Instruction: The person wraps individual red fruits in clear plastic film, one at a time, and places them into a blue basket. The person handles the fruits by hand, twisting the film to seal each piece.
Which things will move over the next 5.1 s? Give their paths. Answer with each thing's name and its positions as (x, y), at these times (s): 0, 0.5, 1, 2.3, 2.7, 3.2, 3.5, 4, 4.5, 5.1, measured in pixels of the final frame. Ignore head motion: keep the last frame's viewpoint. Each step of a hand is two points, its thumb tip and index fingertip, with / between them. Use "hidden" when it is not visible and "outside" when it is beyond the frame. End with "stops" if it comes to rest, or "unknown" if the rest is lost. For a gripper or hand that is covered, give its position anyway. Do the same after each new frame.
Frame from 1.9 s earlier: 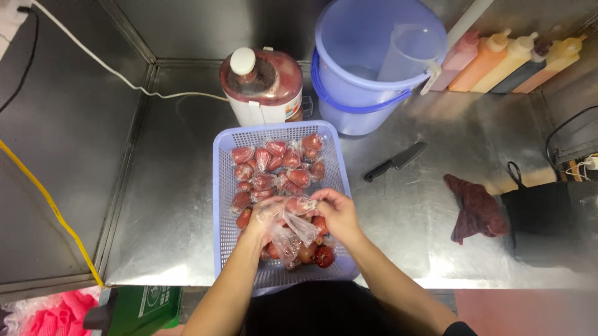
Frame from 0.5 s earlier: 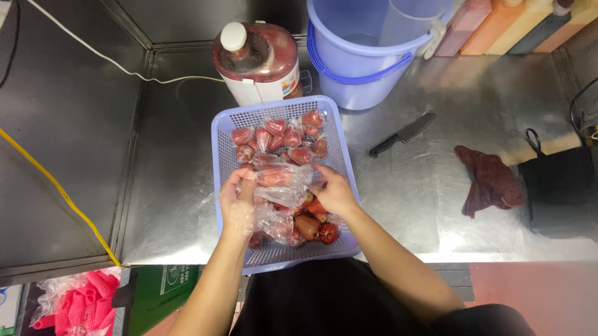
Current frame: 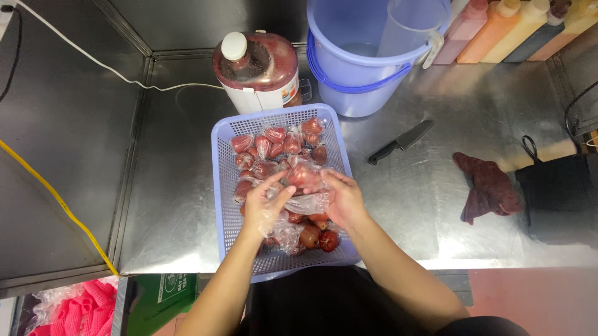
bunch of crumpled clear plastic wrappers: (280, 224) (293, 212) (296, 208) (273, 211) (284, 240) (290, 215) (279, 227) (273, 230) (304, 222) (304, 228)
red rose apple: (300, 161) (300, 161) (300, 161) (300, 161) (300, 161) (300, 161) (300, 161) (308, 169) (329, 185) (338, 192)
left hand: (291, 190)/(289, 177) (295, 182)/(292, 180) (294, 172)/(296, 172) (267, 189)/(266, 188) (274, 210)/(276, 210) (262, 190)/(277, 184) (272, 193)/(280, 191) (272, 202)/(271, 201) (310, 185)/(308, 185) (318, 196)/(315, 186)
right hand: (324, 173)/(316, 172) (329, 183)/(318, 181) (332, 186)/(325, 184) (324, 201)/(321, 201) (309, 212)/(308, 186) (300, 195)/(298, 186) (273, 221)/(269, 206) (320, 167)/(321, 165) (349, 174)/(345, 175) (357, 181)/(353, 180)

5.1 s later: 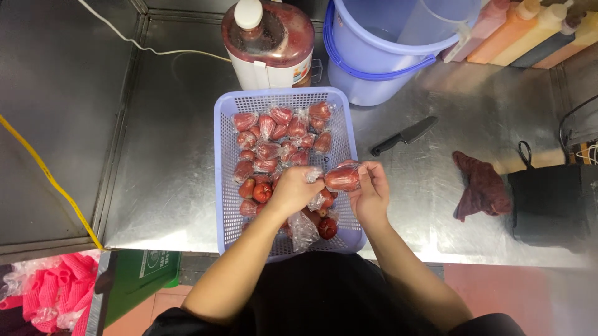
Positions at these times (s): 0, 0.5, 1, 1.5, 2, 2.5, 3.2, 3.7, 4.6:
bunch of crumpled clear plastic wrappers: (305, 213) (289, 211) (303, 216) (297, 214) (300, 215) (288, 237) (292, 194) (294, 252) (296, 185)
red rose apple: (342, 178) (325, 173) (310, 175) (324, 171) (312, 181) (312, 217) (295, 185) (285, 165) (285, 165)
red rose apple: (322, 143) (322, 143) (322, 143) (322, 143) (322, 143) (322, 143) (322, 143) (323, 149) (325, 161)
left hand: (322, 181)/(319, 170) (298, 187)/(296, 173) (321, 189)/(316, 170) (318, 199)/(318, 171) (318, 203)/(323, 184) (305, 177)/(320, 164) (290, 164)/(297, 161) (294, 258)/(299, 252) (309, 171)/(308, 161)
right hand: (363, 168)/(359, 167) (338, 170)/(335, 171) (325, 183)/(322, 169) (335, 164)/(334, 164) (339, 170)/(338, 168) (328, 187)/(330, 185) (326, 184)/(324, 181) (321, 150)/(320, 145) (341, 166)/(337, 157)

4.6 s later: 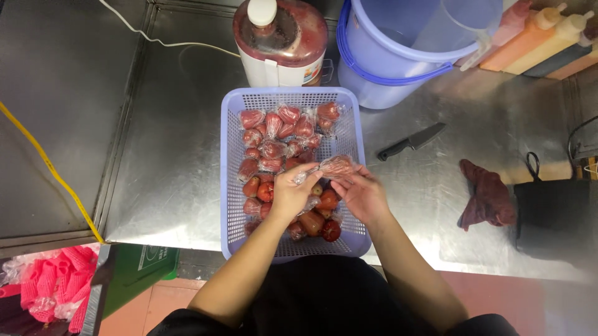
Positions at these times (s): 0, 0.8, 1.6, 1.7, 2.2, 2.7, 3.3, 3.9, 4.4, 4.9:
bunch of crumpled clear plastic wrappers: (306, 189) (302, 172) (300, 189) (305, 199) (307, 198) (307, 196) (310, 189) (319, 189) (321, 187) (325, 213)
red rose apple: (336, 167) (349, 194) (346, 193) (341, 192) (333, 187) (335, 181) (355, 181) (385, 175) (372, 174) (365, 170)
left hand: (321, 176)/(319, 166) (311, 176)/(307, 168) (313, 186)/(311, 164) (321, 190)/(323, 178) (316, 180)/(315, 185) (311, 169)/(311, 177) (326, 178)/(326, 174) (336, 172)/(337, 169) (337, 170)/(336, 168) (342, 190)/(345, 162)
right hand: (352, 173)/(348, 163) (355, 197)/(351, 180) (358, 187)/(357, 183) (356, 183)/(347, 180) (350, 183)/(348, 181) (352, 182)/(353, 176) (373, 176)/(375, 175) (408, 165)/(406, 166) (393, 169)/(392, 169) (382, 163)/(379, 165)

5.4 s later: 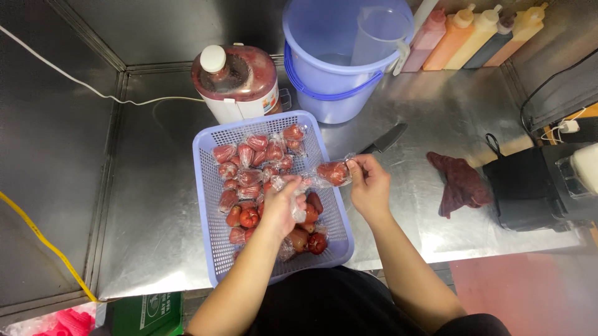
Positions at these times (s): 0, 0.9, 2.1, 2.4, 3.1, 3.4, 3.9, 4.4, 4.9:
bunch of crumpled clear plastic wrappers: (294, 201) (297, 207) (286, 219) (277, 220) (281, 226) (276, 216) (237, 229) (274, 239) (259, 215)
red rose apple: (334, 174) (318, 178) (299, 179) (305, 187) (290, 180) (284, 176) stops
red rose apple: hidden hidden hidden hidden hidden hidden hidden (291, 179) (316, 185)
left hand: (298, 177)/(298, 178) (295, 182)/(302, 168) (281, 198)/(284, 183) (275, 207)/(277, 199) (280, 208)/(283, 205) (259, 192)/(281, 191) (241, 225)/(232, 213) (284, 246)/(283, 230) (274, 206)/(273, 210)
right hand: (350, 161)/(351, 163) (328, 181)/(328, 166) (318, 176)/(318, 176) (313, 180)/(313, 178) (311, 177)/(312, 177) (292, 207)/(289, 208) (255, 176)/(238, 159) (288, 179)/(293, 165) (322, 178)/(326, 173)

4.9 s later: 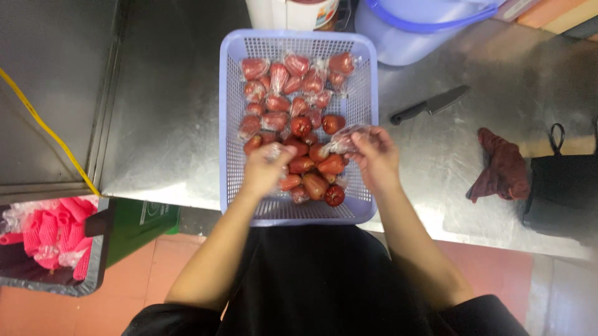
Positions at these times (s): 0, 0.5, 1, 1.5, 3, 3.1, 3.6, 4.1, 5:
bunch of crumpled clear plastic wrappers: (275, 159) (301, 167) (307, 168) (311, 156) (299, 174) (297, 188) (301, 169) (289, 178) (297, 177)
red rose apple: (348, 141) (341, 145) (339, 140) (354, 129) hidden hidden hidden hidden hidden
left hand: (294, 153)/(291, 157) (308, 150)/(313, 144) (305, 147)/(305, 138) (335, 151)/(329, 137) (311, 169)/(306, 170) (306, 169)/(303, 161) (289, 154)/(292, 156) (288, 165)/(291, 158) (314, 151)/(317, 141)
right hand: (357, 135)/(364, 129) (364, 143)/(354, 136) (365, 140)/(365, 141) (372, 125)/(376, 130) (368, 147)/(372, 149) (360, 155)/(363, 154) (305, 185)/(302, 177) (340, 192)/(342, 191) (338, 163)/(341, 158)

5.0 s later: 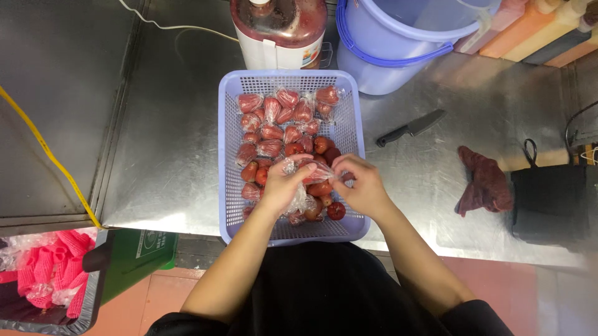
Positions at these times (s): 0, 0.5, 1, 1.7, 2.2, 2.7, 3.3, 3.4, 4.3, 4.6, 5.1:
bunch of crumpled clear plastic wrappers: (295, 191) (298, 189) (301, 184) (297, 188) (290, 175) (281, 181) (261, 193) (262, 194) (304, 206) (309, 194) (307, 195)
red rose apple: (316, 172) (321, 161) (325, 151) hidden hidden hidden hidden hidden hidden hidden hidden
left hand: (311, 166)/(313, 158) (309, 167)/(312, 148) (312, 163)/(310, 158) (300, 170)/(304, 166) (284, 143)/(290, 150) (282, 159)/(283, 158) (262, 177)/(260, 174) (261, 176)/(256, 173) (313, 179)/(313, 174) (320, 163)/(319, 161) (323, 173)/(323, 168)
right hand: (333, 177)/(336, 172) (336, 162)/(333, 159) (341, 170)/(345, 176) (318, 170)/(323, 178) (297, 150)/(295, 146) (294, 183)/(292, 172) (323, 172)/(318, 151) (320, 175)/(314, 160) (358, 164)/(358, 165) (361, 163)/(359, 158) (349, 170)/(349, 157)

